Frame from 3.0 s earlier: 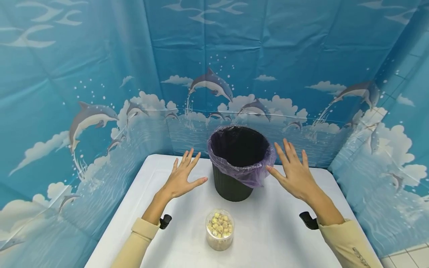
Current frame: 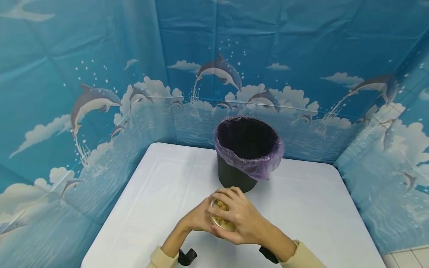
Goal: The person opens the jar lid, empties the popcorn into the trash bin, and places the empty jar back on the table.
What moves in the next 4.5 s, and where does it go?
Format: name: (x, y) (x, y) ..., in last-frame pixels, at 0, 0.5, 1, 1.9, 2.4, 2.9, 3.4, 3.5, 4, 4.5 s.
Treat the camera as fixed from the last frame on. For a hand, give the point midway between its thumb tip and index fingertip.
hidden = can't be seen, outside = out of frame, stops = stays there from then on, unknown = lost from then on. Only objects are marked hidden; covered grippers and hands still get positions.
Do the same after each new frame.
clear plastic jar: (222, 217) (216, 238) (225, 201) (220, 216) (229, 204) (223, 224) (221, 238) (220, 236) (210, 232) (208, 234)
clear round jar lid: (224, 212) (220, 237) (228, 193) (223, 208) (233, 196) (226, 220) (227, 235) (226, 231) (261, 207) (276, 206)
yellow popcorn: (222, 214) (216, 237) (224, 196) (219, 212) (226, 199) (222, 221) (221, 234) (220, 233) (210, 228) (209, 230)
left hand: (237, 213) (224, 240) (237, 200) (235, 210) (239, 205) (237, 223) (230, 237) (229, 235) (220, 228) (218, 231)
right hand: (214, 221) (206, 247) (220, 191) (212, 209) (224, 193) (215, 224) (216, 248) (220, 242) (252, 208) (272, 202)

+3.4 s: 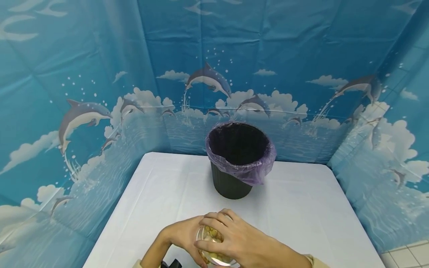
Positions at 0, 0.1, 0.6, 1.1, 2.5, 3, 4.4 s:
clear plastic jar: (215, 246) (214, 244) (204, 241) (202, 242) (198, 245) (190, 228) (218, 127)
clear round jar lid: (219, 243) (218, 240) (255, 212) (272, 210) (277, 217) stops
yellow popcorn: (215, 243) (214, 241) (204, 236) (203, 239) (199, 242) (191, 223) (225, 139)
left hand: (224, 245) (223, 243) (215, 236) (213, 239) (208, 242) (201, 219) (228, 129)
right hand: (209, 257) (212, 251) (246, 213) (267, 206) (277, 134) (262, 135) (263, 137)

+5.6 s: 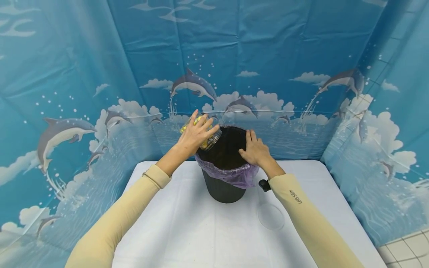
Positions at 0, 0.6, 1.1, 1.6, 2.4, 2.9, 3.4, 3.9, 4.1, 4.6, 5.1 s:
clear plastic jar: (202, 132) (204, 131) (204, 132) (205, 129) (204, 128) (205, 131) (195, 132) (184, 145) (177, 165) (198, 219) (229, 240)
yellow popcorn: (202, 135) (214, 145) (200, 129) (213, 154) hidden hidden hidden hidden hidden hidden hidden
left hand: (215, 135) (218, 134) (219, 135) (219, 133) (222, 134) (221, 136) (210, 134) (190, 146) (184, 165) (206, 215) (237, 237)

